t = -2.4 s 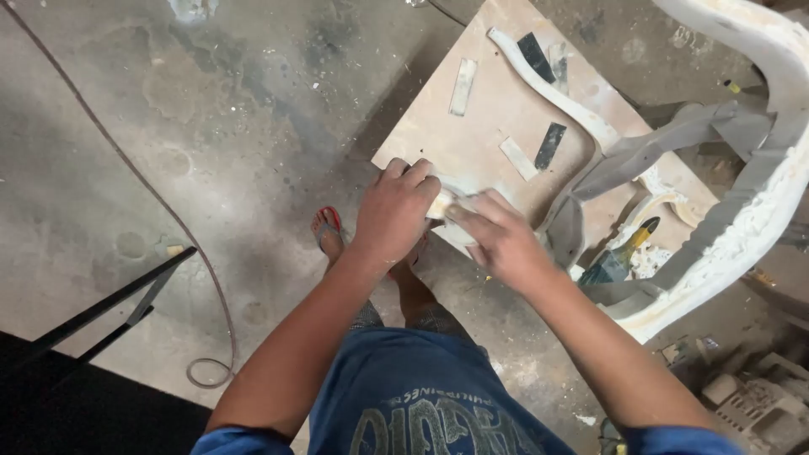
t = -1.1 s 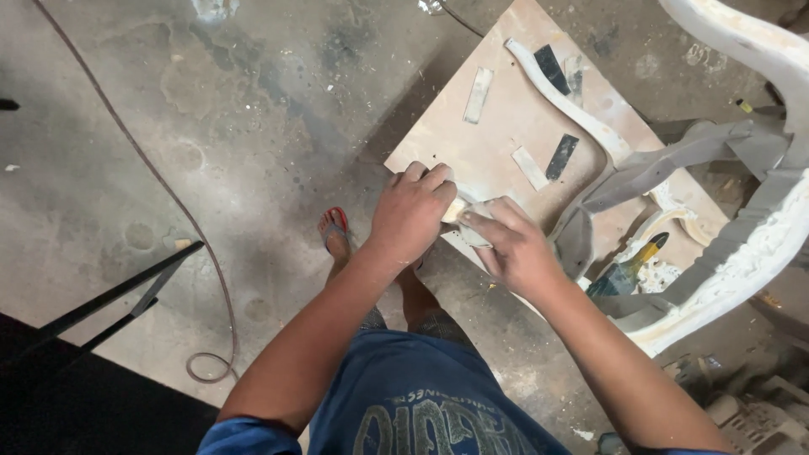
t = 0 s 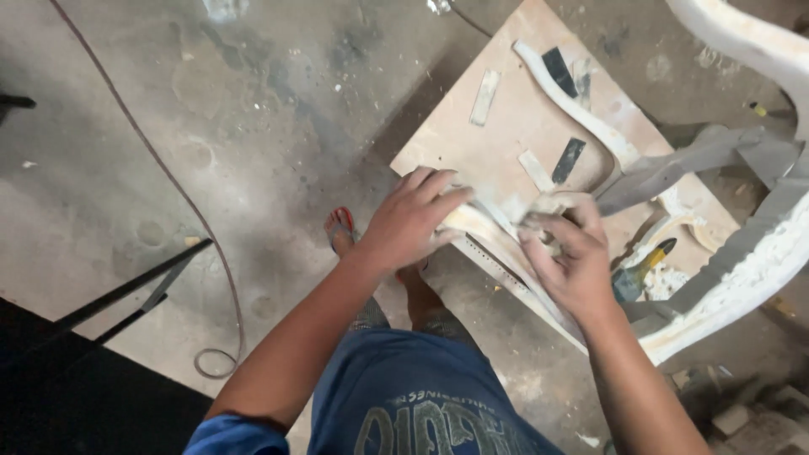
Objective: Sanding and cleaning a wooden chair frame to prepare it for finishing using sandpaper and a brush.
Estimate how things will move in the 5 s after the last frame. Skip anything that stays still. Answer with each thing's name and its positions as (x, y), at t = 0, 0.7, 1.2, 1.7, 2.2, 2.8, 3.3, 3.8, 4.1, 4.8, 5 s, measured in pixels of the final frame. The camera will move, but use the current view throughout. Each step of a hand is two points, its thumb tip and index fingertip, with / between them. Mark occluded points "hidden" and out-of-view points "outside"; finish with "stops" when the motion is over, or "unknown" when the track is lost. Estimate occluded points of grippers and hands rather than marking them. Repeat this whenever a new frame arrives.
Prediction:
folded pale sandpaper piece: (541, 217) (586, 286) (513, 342) (475, 306) (448, 258) (447, 245) (462, 245) (459, 238) (441, 237) (443, 237) (431, 237)
left hand: (455, 233)/(469, 194) (436, 243)/(456, 221) (458, 256)/(505, 246) (475, 267)/(541, 272) (455, 209)/(508, 204) (429, 203)/(477, 206) (443, 202)/(487, 202) (440, 198)/(488, 197) (444, 204)/(492, 202) (403, 204)/(451, 207) (457, 213)/(466, 218)
right hand: (517, 226)/(522, 210) (574, 299)/(580, 295) (517, 335)/(502, 337) (484, 299)/(472, 302) (455, 247)/(442, 249) (451, 231)/(437, 236) (462, 227)/(450, 238) (464, 222)/(451, 230) (447, 222)/(438, 232) (456, 227)/(436, 232) (442, 240)/(421, 241)

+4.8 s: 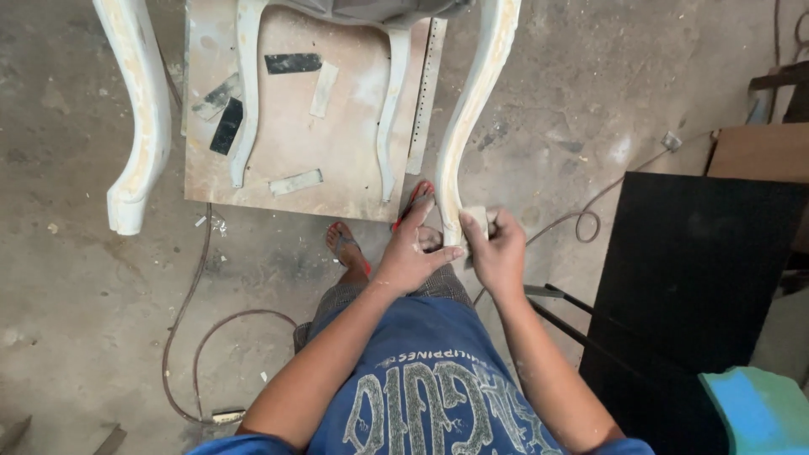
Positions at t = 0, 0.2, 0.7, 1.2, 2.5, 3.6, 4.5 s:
folded pale sandpaper piece: (474, 222) (475, 225) (471, 257) (476, 232) (474, 232) (476, 224) (466, 275)
left hand: (459, 256)/(430, 202) (453, 226)/(440, 197) (455, 213)/(437, 193) (455, 211)/(439, 186) (457, 215)/(440, 185) (450, 214)/(444, 206) (403, 220)/(402, 175)
right hand: (461, 216)/(472, 229) (473, 216)/(481, 232) (463, 243)/(474, 266) (476, 224)/(483, 243) (469, 220)/(474, 239) (471, 218)/(475, 235) (457, 283)/(465, 286)

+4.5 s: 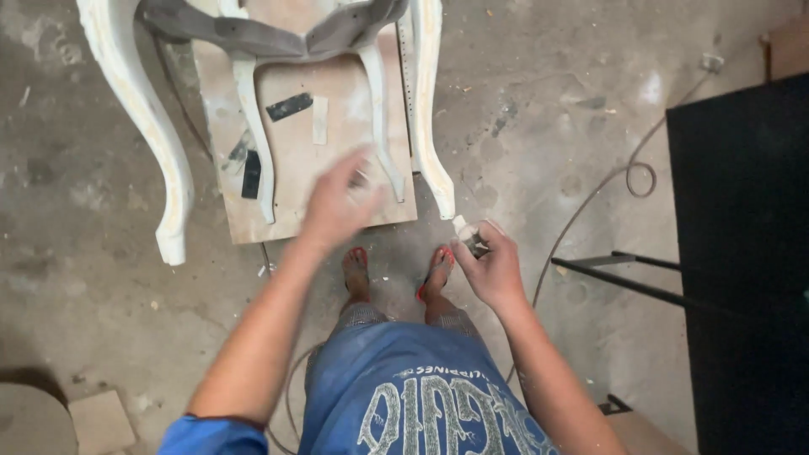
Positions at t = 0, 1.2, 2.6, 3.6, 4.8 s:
folded pale sandpaper piece: (465, 231) (453, 215) (457, 217) (476, 250) (438, 190)
left hand: (382, 191)/(371, 153) (208, 129)/(160, 54) (206, 127)/(173, 75) (201, 127)/(178, 83) (204, 128)/(180, 82)
right hand: (458, 241)/(467, 243) (441, 222)/(442, 199) (442, 229)/(443, 198) (461, 264)/(459, 237) (439, 210)/(439, 181)

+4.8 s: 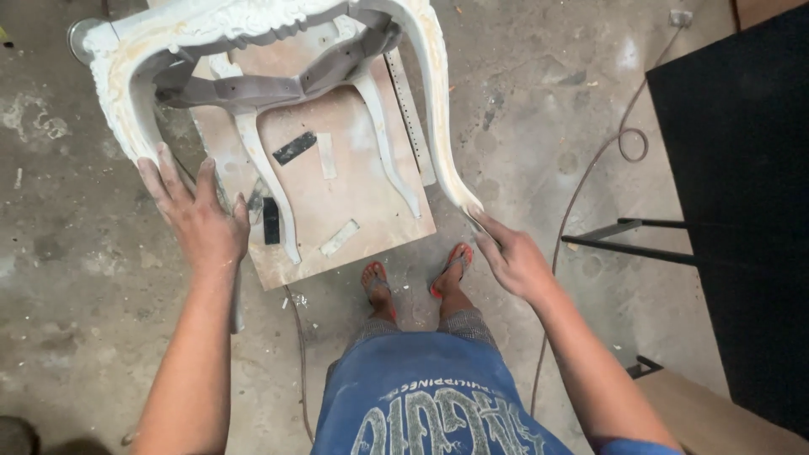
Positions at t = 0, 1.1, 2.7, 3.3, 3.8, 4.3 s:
folded pale sandpaper piece: (474, 217) (479, 220) (537, 260) (511, 249) (442, 203) (436, 183)
left hand: (240, 199)/(212, 163) (237, 197)/(211, 161) (297, 213)/(261, 175) (515, 255)/(510, 234) (441, 194)/(456, 220) (453, 170)/(444, 203)
right hand: (479, 238)/(471, 208) (491, 241)/(478, 215) (540, 279)/(533, 279) (529, 250)/(534, 252) (423, 64)/(426, 17) unknown

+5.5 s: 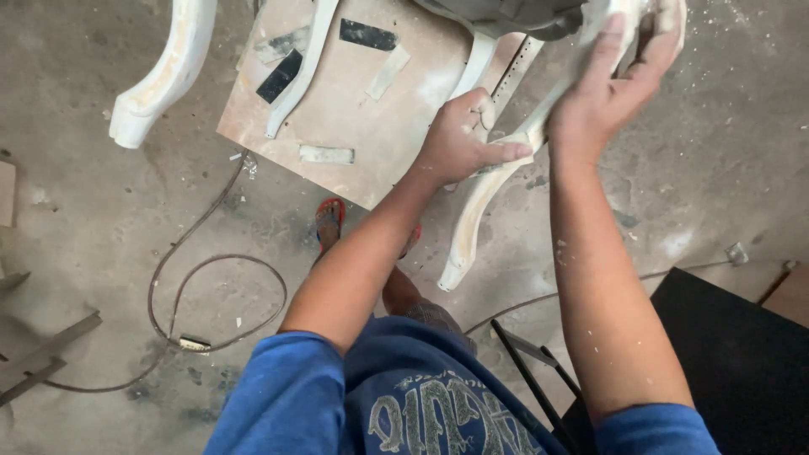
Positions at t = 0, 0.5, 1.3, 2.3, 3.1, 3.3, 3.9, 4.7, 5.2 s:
folded pale sandpaper piece: (506, 143) (540, 116) (451, 200) (462, 198) (589, 14) (564, 67) (562, 61) (372, 280) (364, 271)
left hand: (522, 154)/(475, 124) (554, 119)/(514, 93) (468, 204)/(428, 196) (485, 205)/(453, 187) (614, 17)/(551, 34) (596, 68)/(534, 71) (593, 69)/(534, 66) (388, 281)/(373, 274) (365, 265)/(364, 275)
right hand: (617, 19)/outside outside outside outside outside outside outside outside (432, 309)/(423, 267)

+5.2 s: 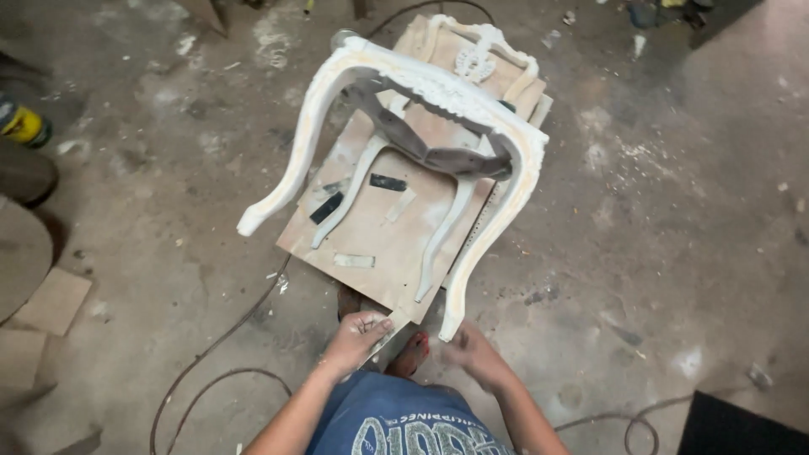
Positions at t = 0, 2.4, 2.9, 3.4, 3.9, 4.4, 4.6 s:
folded pale sandpaper piece: (389, 326) (439, 304) (424, 301) (409, 309) (398, 340) (402, 338) (410, 318)
yellow-handled brush with green bristles: hidden (618, 132) (525, 251) (522, 216) (527, 217) (560, 173) (485, 322)
left hand: (390, 320)/(389, 329) (450, 299)/(435, 286) (435, 305)/(428, 281) (417, 310)/(410, 286) (404, 333)/(411, 320) (418, 328)/(408, 322) (425, 321)/(410, 304)
right hand: (441, 351)/(434, 323) (597, 135)/(581, 136) (524, 253)/(519, 252) (511, 229)/(509, 222) (521, 202)/(522, 203) (561, 166)/(551, 169) (480, 307)/(459, 308)

